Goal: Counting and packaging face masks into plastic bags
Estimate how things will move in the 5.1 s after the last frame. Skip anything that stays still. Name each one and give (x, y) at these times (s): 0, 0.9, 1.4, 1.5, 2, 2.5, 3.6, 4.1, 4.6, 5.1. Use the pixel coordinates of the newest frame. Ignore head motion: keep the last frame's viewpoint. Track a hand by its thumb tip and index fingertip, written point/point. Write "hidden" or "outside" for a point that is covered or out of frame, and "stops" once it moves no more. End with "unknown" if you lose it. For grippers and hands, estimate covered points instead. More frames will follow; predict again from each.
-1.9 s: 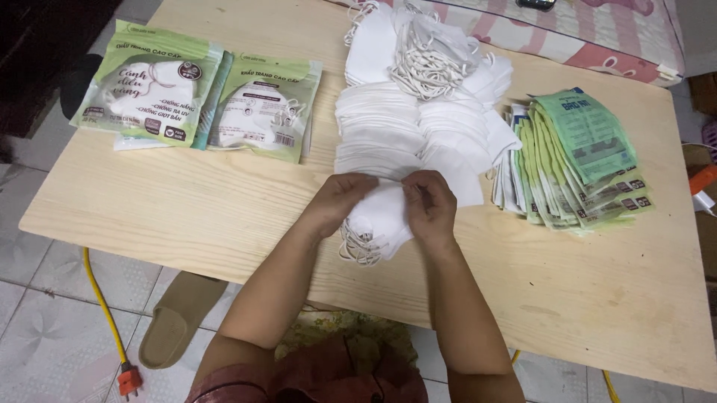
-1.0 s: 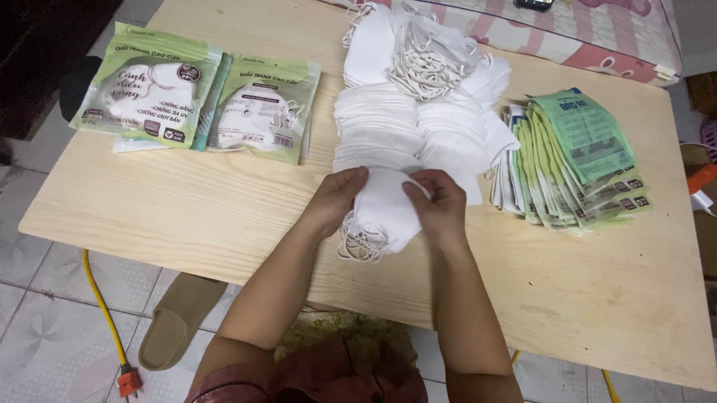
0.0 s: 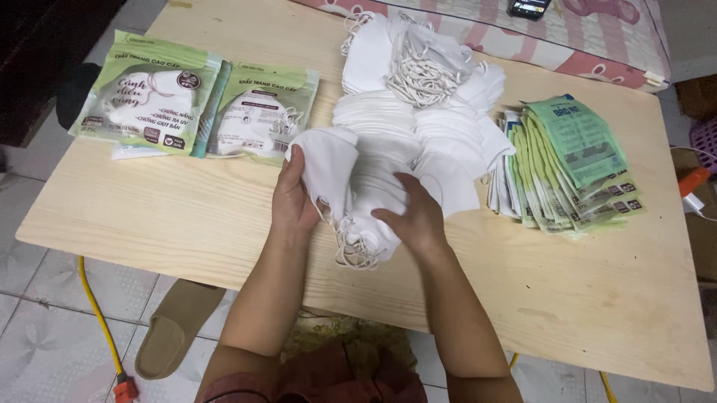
small stack of white face masks: (327, 170) (377, 199) (382, 211) (381, 216) (384, 209) (383, 202) (383, 212) (383, 203) stops
white face mask: hidden hidden hidden hidden hidden hidden hidden hidden (441, 192) (458, 190)
left hand: (301, 144)/(311, 138) (355, 170)/(362, 165) (363, 178)/(373, 179) (371, 182)/(382, 186) (367, 181)/(376, 181) (359, 172)/(367, 171) (370, 183)/(381, 181) (360, 174)/(366, 168) (358, 172)/(364, 168) (352, 171)/(361, 166)
right hand: (372, 209)/(397, 171) (448, 186)/(471, 170) (401, 198)/(411, 187) (394, 197)/(401, 191) (434, 181)/(435, 180) (446, 187)/(473, 169) (400, 194)/(408, 185) (446, 190)/(466, 173) (460, 180)/(465, 177) (490, 179)/(502, 170)

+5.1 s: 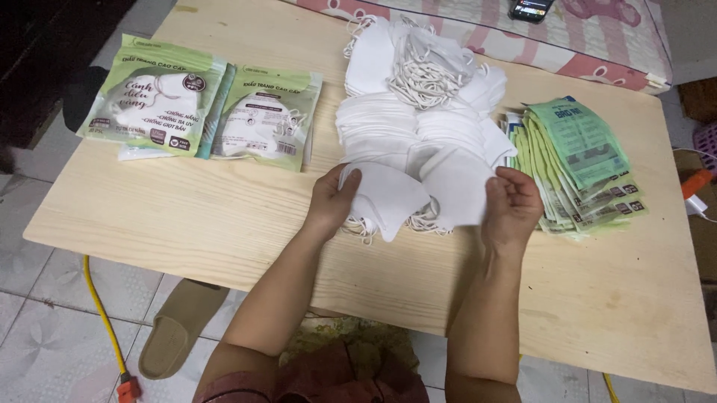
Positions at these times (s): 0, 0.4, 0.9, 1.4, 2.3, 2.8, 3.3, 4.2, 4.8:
small stack of white face masks: (383, 198) (374, 203) (373, 209) (384, 212) (381, 217) (374, 200) (381, 206) (387, 212) (377, 218)
white face mask: (459, 190) (432, 209) (406, 213) (389, 209) hidden hidden hidden hidden hidden
white face mask: hidden hidden hidden hidden hidden (439, 197) (468, 189) hidden hidden
white face mask: hidden hidden hidden hidden hidden hidden hidden (445, 198) (409, 227)
left hand: (354, 171)/(363, 167) (360, 175)/(367, 168) (366, 178)/(374, 173) (366, 173)/(373, 173) (377, 187)/(379, 178) (350, 170)/(345, 145) (359, 186)/(369, 182) (368, 186)/(369, 183) (375, 189)/(378, 189)
right hand: (491, 179)/(503, 171) (460, 186)/(463, 178) (430, 190)/(432, 182) (419, 190)/(419, 180) (401, 194)/(402, 185) (441, 194)/(465, 175) (478, 176)/(498, 179) (441, 204)/(464, 182) (415, 214)/(422, 202)

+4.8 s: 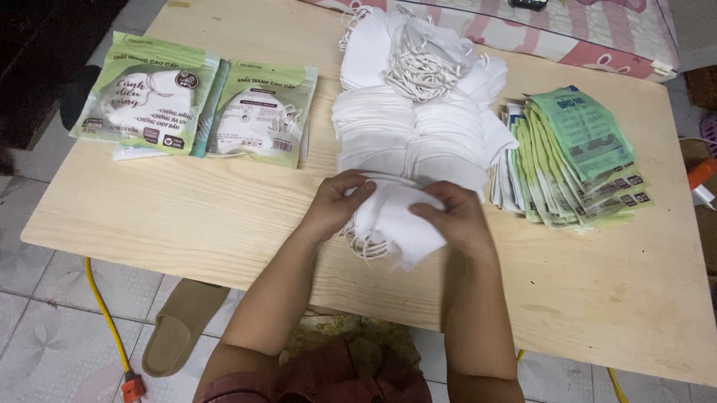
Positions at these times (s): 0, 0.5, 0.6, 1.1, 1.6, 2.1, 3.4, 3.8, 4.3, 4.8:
small stack of white face masks: (375, 213) (385, 220) (386, 213) (384, 202) (382, 202) (388, 206) (371, 207) (380, 207) stops
white face mask: (408, 222) (391, 224) hidden hidden hidden hidden hidden hidden hidden hidden
white face mask: hidden hidden hidden (438, 187) (443, 201) (393, 202) hidden hidden hidden hidden
white face mask: hidden hidden hidden hidden hidden hidden (406, 199) (387, 202) hidden hidden
left hand: (373, 183)/(376, 183) (386, 195)/(389, 191) (378, 187)/(382, 185) (366, 177)/(370, 173) (370, 178)/(376, 172) (370, 178)/(378, 168) (356, 168)/(365, 163) (364, 175)/(370, 165) (355, 170)/(362, 162) (357, 170)/(363, 163)
right hand: (414, 208)/(421, 196) (396, 203)/(403, 191) (419, 180)/(424, 171) (449, 182)/(469, 163) (470, 179)/(487, 175) (416, 187)/(424, 182) (432, 184)/(442, 179) (409, 187)/(416, 186) (456, 185)/(477, 164) (473, 171)/(482, 170)

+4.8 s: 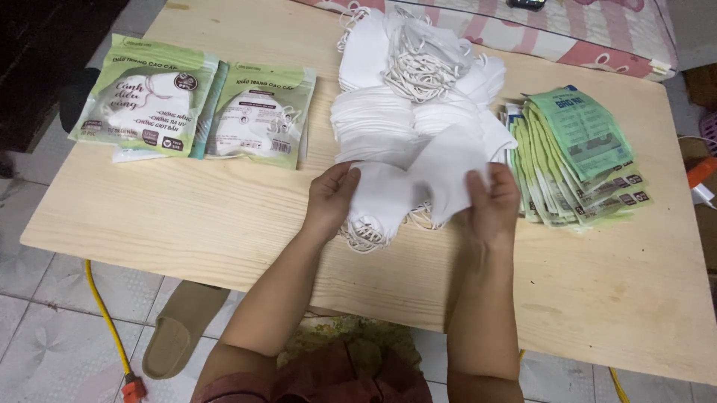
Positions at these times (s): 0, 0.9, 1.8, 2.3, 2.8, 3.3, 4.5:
small stack of white face masks: (375, 201) (385, 202) (383, 202) (382, 202) (379, 202) (379, 205) (359, 188)
white face mask: hidden hidden hidden (436, 184) (455, 179) (387, 196) hidden
left hand: (355, 170)/(361, 162) (359, 173)/(365, 163) (356, 171)/(362, 162) (357, 170)/(363, 162) (355, 171)/(361, 164) (352, 169)/(360, 164) (336, 163)/(336, 148)
right hand: (471, 169)/(479, 168) (437, 174)/(439, 170) (467, 177)/(482, 166) (451, 186)/(465, 174) (478, 169)/(500, 170) (402, 185)/(418, 178) (447, 184)/(475, 161)

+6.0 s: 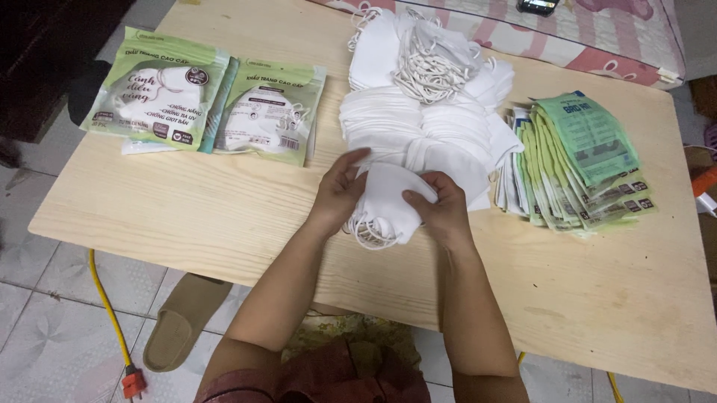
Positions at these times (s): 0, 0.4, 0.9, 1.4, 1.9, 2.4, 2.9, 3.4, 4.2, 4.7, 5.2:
white face mask: hidden hidden hidden (438, 181) (447, 183) (392, 197) (392, 201) hidden hidden hidden hidden
white face mask: hidden hidden hidden hidden hidden hidden hidden (439, 175) (449, 186) (456, 180) (396, 208)
left hand: (370, 174)/(371, 154) (359, 169)/(371, 168) (366, 169)/(369, 166) (373, 174)/(375, 170) (362, 167)/(368, 159) (363, 167)/(374, 161) (370, 171)/(377, 164) (360, 171)/(364, 167) (365, 172)/(370, 164) stops
right hand: (406, 193)/(415, 182) (400, 192)/(411, 184) (451, 174)/(480, 155) (447, 183)/(462, 167) (465, 178)/(483, 171) (404, 195)/(415, 185) (399, 195)/(410, 178) (445, 181)/(464, 164) (476, 171)/(498, 168) (474, 172)/(481, 166) (403, 193)/(404, 191)

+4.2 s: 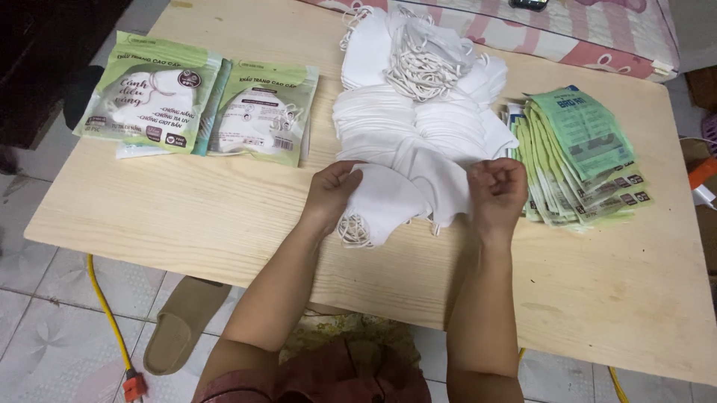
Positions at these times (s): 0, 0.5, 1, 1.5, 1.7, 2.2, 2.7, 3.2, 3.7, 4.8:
white face mask: (445, 185) (452, 178) (392, 207) hidden hidden hidden hidden hidden hidden hidden
white face mask: hidden hidden hidden hidden (426, 166) (433, 172) (424, 197) (386, 204) hidden hidden
right hand: (471, 169)/(493, 165) (469, 170)/(476, 163) (398, 192)/(400, 190) (437, 173)/(442, 168) (442, 171)/(476, 155) (448, 171)/(459, 168) (435, 178)/(446, 170) (397, 187)/(405, 183) (433, 184)/(451, 172) (404, 191)/(412, 181)

